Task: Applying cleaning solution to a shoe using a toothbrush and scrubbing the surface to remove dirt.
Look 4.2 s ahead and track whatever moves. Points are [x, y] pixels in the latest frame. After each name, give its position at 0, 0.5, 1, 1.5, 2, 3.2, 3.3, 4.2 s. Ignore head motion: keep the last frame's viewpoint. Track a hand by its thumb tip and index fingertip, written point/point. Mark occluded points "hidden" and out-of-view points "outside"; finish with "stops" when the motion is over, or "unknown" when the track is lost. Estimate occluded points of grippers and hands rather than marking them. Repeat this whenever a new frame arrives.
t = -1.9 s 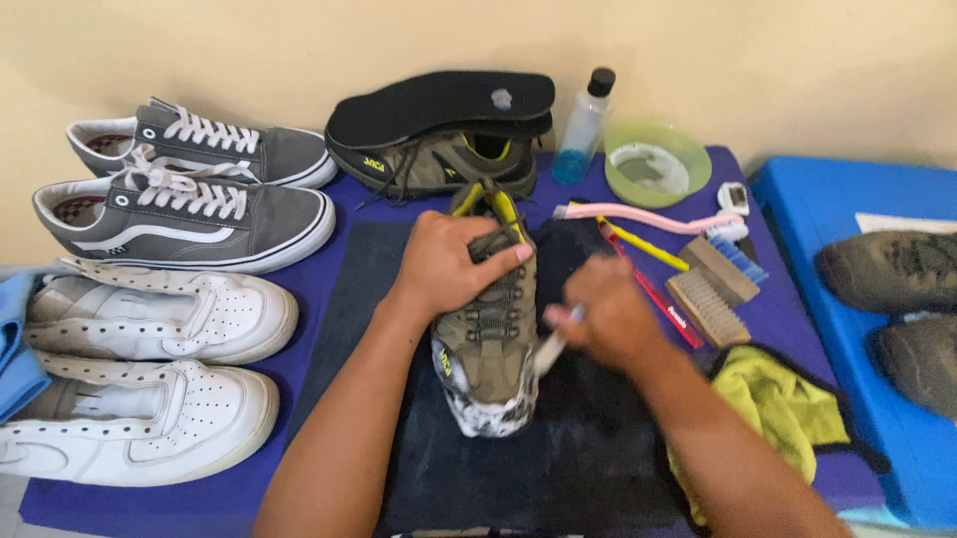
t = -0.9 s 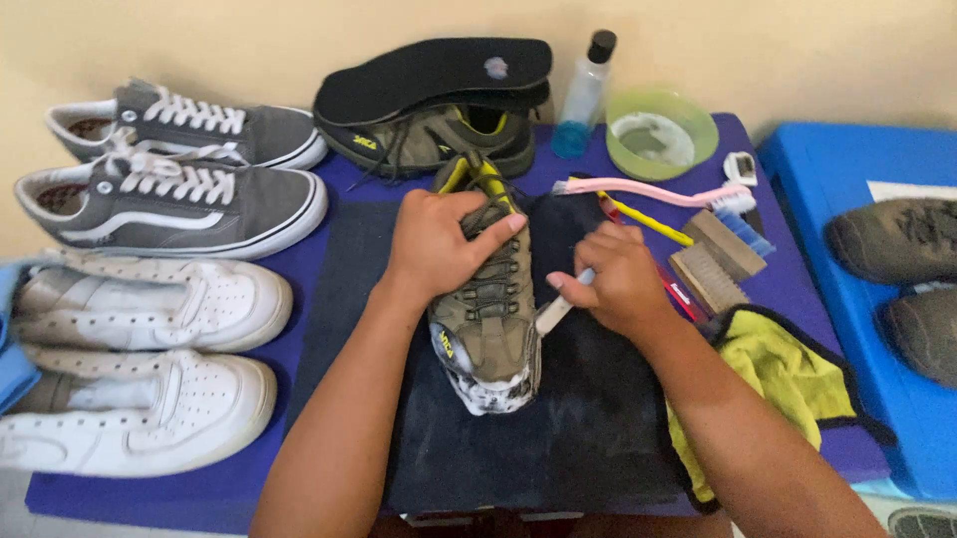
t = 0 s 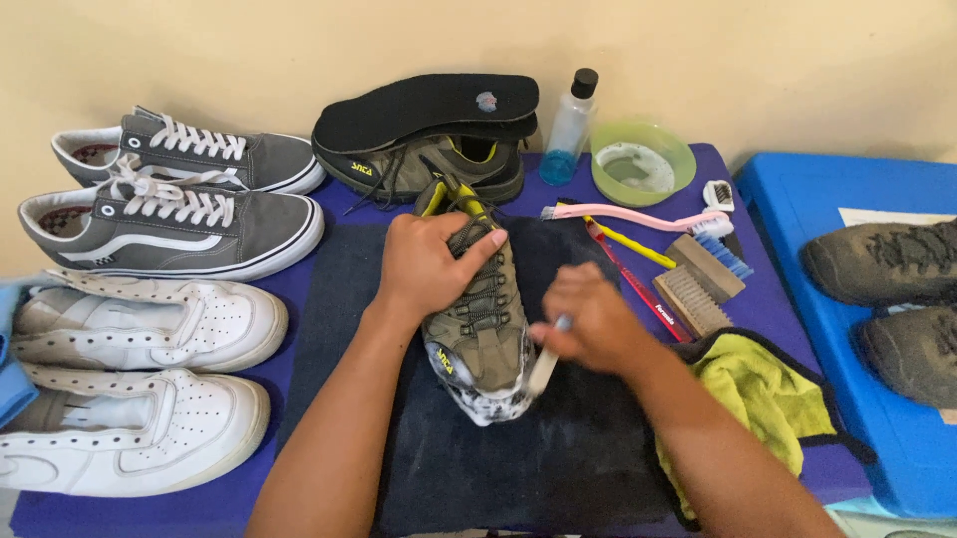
white toothbrush with dark bristles: [549, 357] [550, 340] [693, 168] [650, 158] [677, 158] [525, 370] [542, 347] [564, 314]
right hand: [527, 326]/[555, 330] [529, 317]/[565, 312] [699, 203]/[712, 198] [669, 176]/[676, 172] [707, 172]/[703, 182] [539, 327]/[560, 346] [555, 304]/[570, 325] [583, 276]/[601, 303]

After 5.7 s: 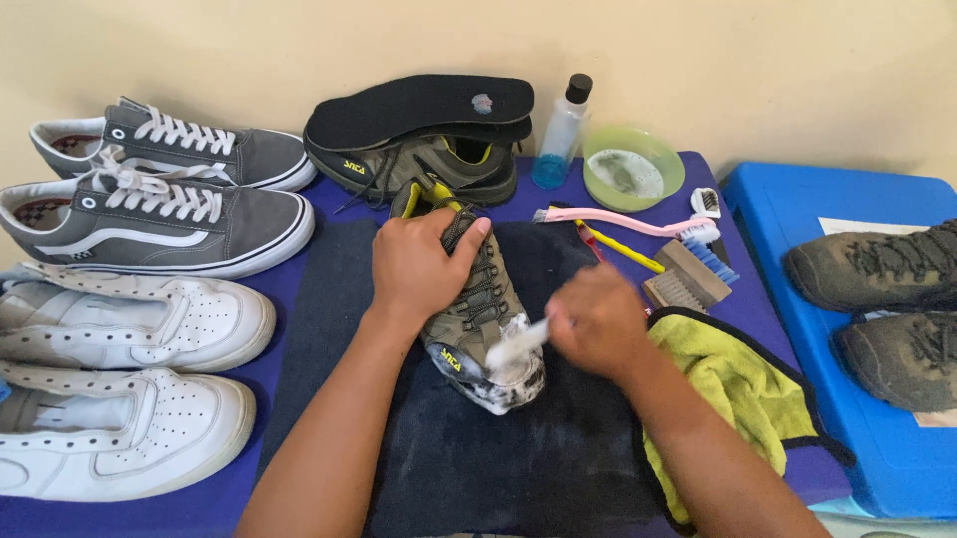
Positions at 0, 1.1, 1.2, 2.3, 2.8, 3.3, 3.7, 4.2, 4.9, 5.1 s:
white toothbrush with dark bristles: [525, 341] [508, 365] [530, 320] [506, 347] [507, 346] [506, 341] [506, 344] [493, 364] [488, 339] [487, 339]
left hand: [483, 220]/[447, 252] [484, 219]/[448, 252] [486, 221]/[446, 254] [486, 220]/[456, 244] [490, 221]/[452, 245] [486, 222]/[460, 237] [487, 219]/[456, 248] [489, 221]/[453, 247] [489, 220]/[459, 243] [490, 223]/[455, 251]
right hand: [544, 304]/[558, 324] [537, 318]/[556, 334] [563, 291]/[573, 308] [527, 317]/[554, 330] [530, 316]/[553, 330] [532, 309]/[554, 323] [529, 317]/[549, 328] [519, 337]/[544, 347] [514, 309]/[546, 322] [505, 318]/[536, 327]

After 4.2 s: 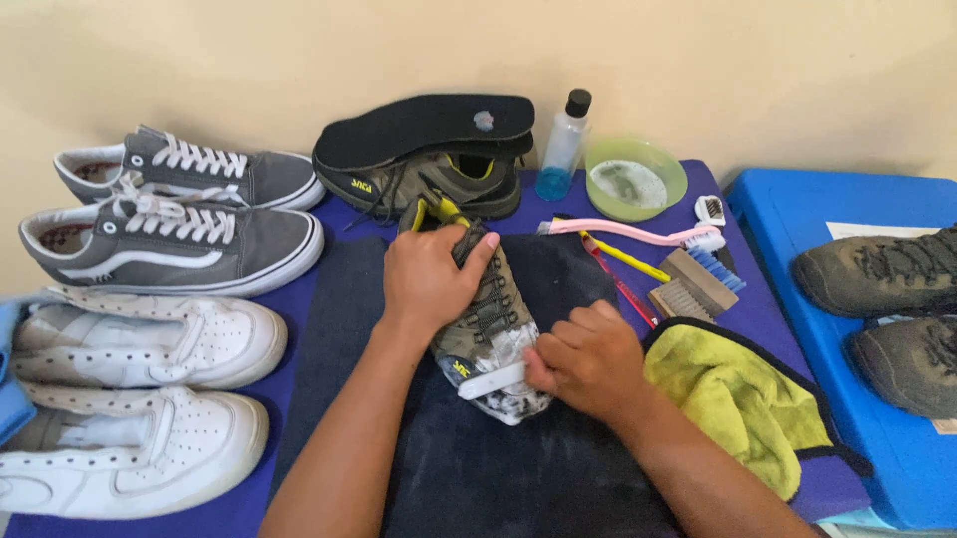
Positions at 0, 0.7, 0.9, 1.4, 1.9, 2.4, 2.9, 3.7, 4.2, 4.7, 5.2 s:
white toothbrush with dark bristles: [499, 377] [494, 352] [493, 352] [501, 343] [567, 302] [683, 189] [654, 208] [671, 191] [685, 190] [685, 185] [618, 231]
right hand: [525, 350]/[550, 359] [519, 322]/[551, 334] [510, 331]/[542, 340] [526, 316]/[554, 329] [595, 280]/[614, 290] [689, 236]/[710, 200] [663, 229]/[670, 201] [703, 208]/[697, 195] [750, 207]/[718, 198] [720, 219]/[711, 199] [622, 269]/[617, 231]

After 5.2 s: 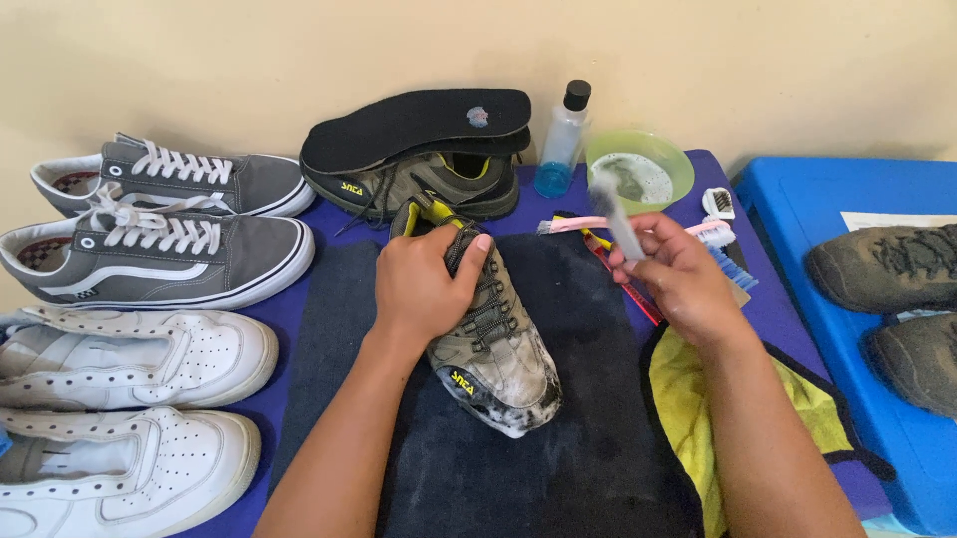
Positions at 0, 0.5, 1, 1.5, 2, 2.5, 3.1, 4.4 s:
white toothbrush with dark bristles: [621, 229] [543, 337] [523, 340] [528, 326] [522, 345] [546, 340] [546, 341] [553, 330]
right hand: [626, 269]/[619, 228] [548, 326]/[553, 313] [530, 333]/[542, 320] [536, 329]/[553, 301] [538, 338]/[566, 330] [553, 335]/[573, 324] [555, 340]/[575, 324] [563, 328]/[574, 320]

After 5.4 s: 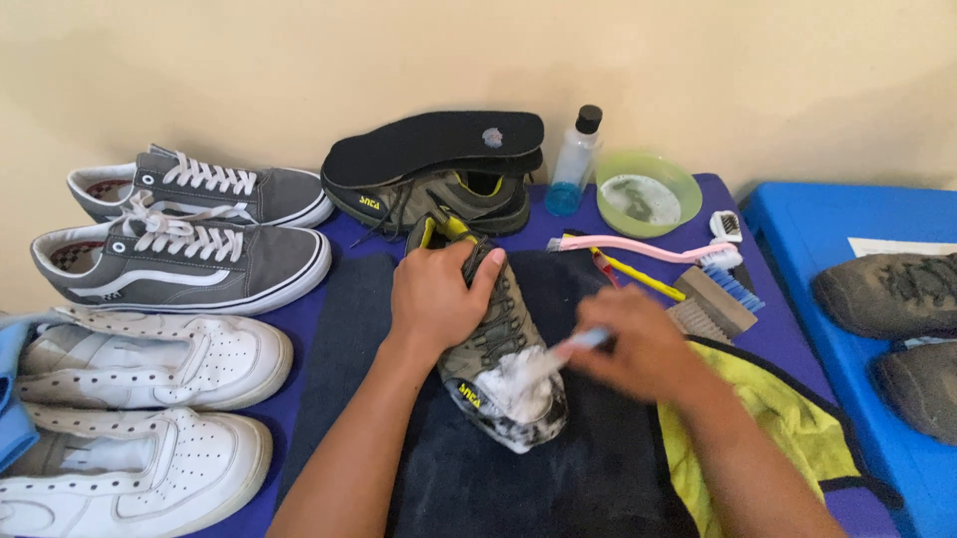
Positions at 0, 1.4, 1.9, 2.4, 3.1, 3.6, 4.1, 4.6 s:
white toothbrush with dark bristles: [556, 356] [547, 365] [546, 360] [545, 352] [547, 322] [559, 305] [551, 315] [544, 336]
left hand: [496, 251]/[469, 275] [497, 249]/[462, 286] stops
right hand: [560, 351]/[578, 342] [547, 348]/[559, 346] [546, 345]/[553, 345] [558, 329]/[559, 338] [566, 312]/[559, 310] [575, 288]/[586, 307] [569, 298]/[569, 315] [559, 316]/[557, 331]

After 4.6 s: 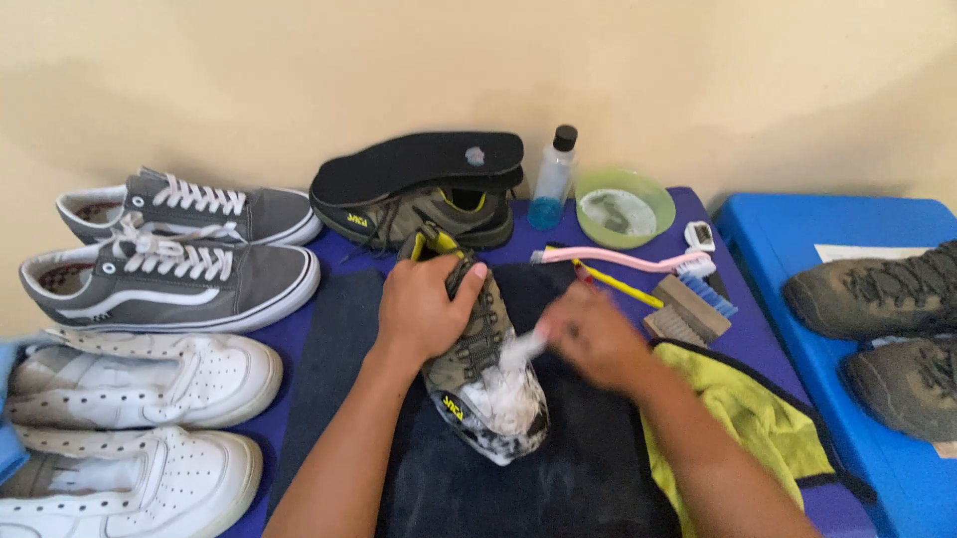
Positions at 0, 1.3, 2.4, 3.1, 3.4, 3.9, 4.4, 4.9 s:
white toothbrush with dark bristles: [529, 345] [533, 311] [530, 341] [563, 280] [573, 293] [583, 331] stops
yellow-green cloth with black trim: [740, 418] [740, 418] [740, 418] [740, 418] [740, 418] [740, 418] [712, 454] [777, 475]
right hand: [543, 325]/[542, 340] [545, 297]/[558, 313] [542, 323]/[545, 337] [580, 299]/[581, 299] [598, 298]/[598, 289] [655, 324]/[654, 300] [736, 387]/[746, 389] [885, 443]/[855, 409]

